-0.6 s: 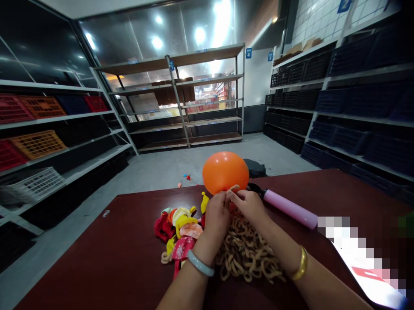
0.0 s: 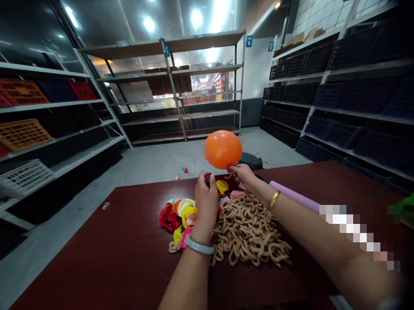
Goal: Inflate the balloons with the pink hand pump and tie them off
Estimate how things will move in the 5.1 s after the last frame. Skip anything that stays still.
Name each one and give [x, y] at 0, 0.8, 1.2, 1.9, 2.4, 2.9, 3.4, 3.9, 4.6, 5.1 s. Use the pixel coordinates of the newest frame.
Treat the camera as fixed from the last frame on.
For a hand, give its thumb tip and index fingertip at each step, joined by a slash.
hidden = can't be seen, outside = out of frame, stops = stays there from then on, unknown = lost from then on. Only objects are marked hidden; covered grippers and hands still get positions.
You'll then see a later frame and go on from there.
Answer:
yellow balloon: [223, 186] [221, 179] [230, 180] [217, 180] [194, 178] [204, 178] [215, 178] [205, 177] [206, 177] [197, 187]
pink hand pump: [289, 193] [289, 193] [284, 191] [278, 188] [240, 194] [245, 192] [250, 192] [248, 193] [249, 195] [246, 200]
left hand: [212, 176]/[211, 174] [214, 178]/[210, 175] [237, 186]/[235, 187] [214, 178]/[217, 175] [196, 177]/[200, 173] [205, 176]/[207, 174] [217, 178]/[217, 176] [207, 176]/[210, 171] [203, 175]/[211, 177] [199, 176]/[210, 189]
right hand: [226, 165]/[229, 170] [220, 176]/[221, 175] [230, 181]/[235, 179] [278, 198]/[277, 185] [236, 202]/[237, 185] [241, 199]/[242, 184] [243, 199]/[244, 184] [241, 201]/[242, 187] [241, 204]/[240, 188] [239, 210]/[236, 192]

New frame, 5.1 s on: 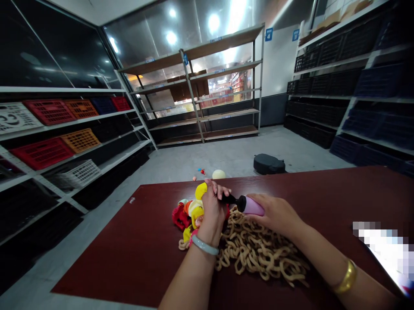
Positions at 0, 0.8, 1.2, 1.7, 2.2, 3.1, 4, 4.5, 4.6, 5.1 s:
yellow balloon: [201, 190] [188, 184] [198, 188] [163, 189] [193, 190] [190, 192] [189, 192] [150, 194] [151, 194] [187, 192]
pink hand pump: [251, 207] [255, 206] [249, 208] [254, 206] [251, 208] [253, 205] [255, 207] [259, 199] [260, 198] [255, 205]
left hand: [206, 179]/[217, 192] [203, 176]/[209, 182] [213, 182]/[222, 195] [178, 176]/[188, 191] [213, 182]/[220, 196] [214, 182]/[220, 196] [213, 182]/[221, 196] [178, 176]/[189, 190] [178, 177]/[187, 190] [217, 183]/[224, 198]
right hand: [248, 216]/[246, 197] [255, 215]/[250, 196] [246, 217]/[244, 197] [254, 215]/[250, 196] [245, 219]/[245, 198] [252, 209]/[251, 195] [252, 211]/[254, 197] [257, 202]/[259, 189] [259, 202]/[261, 189] [253, 209]/[254, 198]

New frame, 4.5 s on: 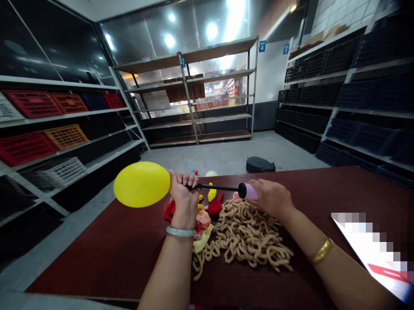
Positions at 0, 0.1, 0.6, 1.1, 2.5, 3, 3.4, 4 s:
yellow balloon: [142, 184] [144, 184] [180, 184] [142, 183] [179, 183] [137, 186] [181, 183] [140, 185]
left hand: [172, 168]/[182, 182] [171, 169]/[180, 183] [209, 176]/[216, 190] [175, 168]/[182, 182] [212, 175]/[217, 189] [175, 169]/[181, 182] [213, 176]/[217, 189] [178, 168]/[184, 182]
right hand: [247, 196]/[249, 184] [249, 196]/[251, 184] [243, 203]/[244, 193] [249, 194]/[251, 178] [244, 202]/[242, 186] [251, 196]/[250, 180] [247, 202]/[245, 187] [251, 195]/[252, 179]

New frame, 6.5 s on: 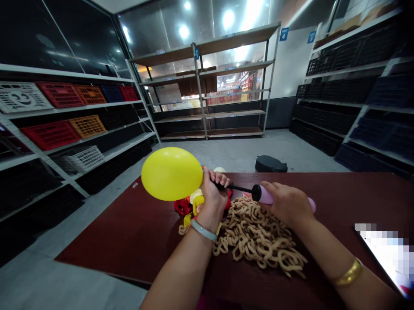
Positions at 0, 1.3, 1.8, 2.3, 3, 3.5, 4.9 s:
yellow balloon: [172, 174] [175, 174] [167, 173] [150, 175] [184, 173] [138, 175] [162, 170]
pink hand pump: [263, 195] [263, 194] [260, 194] [273, 188] [262, 196] [268, 189] [263, 194]
left hand: [206, 166]/[213, 180] [215, 168]/[222, 182] [206, 166]/[215, 181] [191, 162]/[198, 176] [224, 172]/[231, 188] [185, 161]/[192, 176] [206, 164]/[213, 179]
right hand: [260, 199]/[262, 183] [256, 201]/[257, 184] [251, 200]/[254, 185] [263, 196]/[263, 180] [252, 204]/[251, 188] [257, 198]/[259, 183] [245, 206]/[244, 180]

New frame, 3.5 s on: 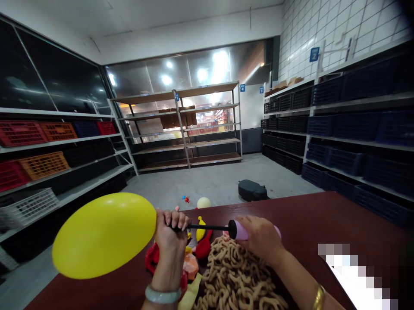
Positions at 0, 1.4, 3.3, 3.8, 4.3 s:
yellow balloon: [105, 235] [135, 224] [232, 198] [243, 191] [237, 194]
pink hand pump: [239, 230] [233, 236] [284, 239] stops
left hand: [161, 208]/[168, 224] [183, 208]/[190, 224] [249, 241]/[249, 243] [239, 226]/[244, 236] [220, 216]/[220, 226]
right hand: [236, 237]/[236, 219] [224, 249]/[222, 219] [235, 227]/[233, 226] [241, 220]/[243, 228] [236, 223]/[235, 217]

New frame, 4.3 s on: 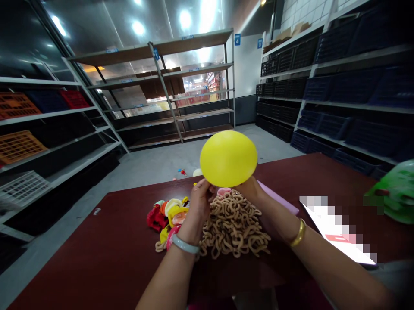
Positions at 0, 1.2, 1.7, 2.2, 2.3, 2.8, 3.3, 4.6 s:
yellow balloon: [228, 158] [209, 162] [208, 158] [220, 156] [211, 152] [214, 158] [217, 160] [215, 163]
tan elastic hair tie: hidden [213, 184] [204, 175] [213, 184] [214, 185] [212, 183] [210, 192] [221, 187]
left hand: [212, 180]/[212, 189] [216, 182]/[216, 185] [213, 182]/[212, 187] [215, 184]/[214, 186] [216, 184]/[214, 187] [209, 180]/[208, 187] [217, 186]/[219, 187] [220, 186]/[223, 191]
right hand: [227, 185]/[226, 179] [216, 186]/[214, 187] [201, 168]/[196, 164] [214, 184]/[212, 187] [212, 184]/[209, 187] [214, 185]/[213, 185] [219, 187]/[214, 185] [226, 183]/[225, 186]

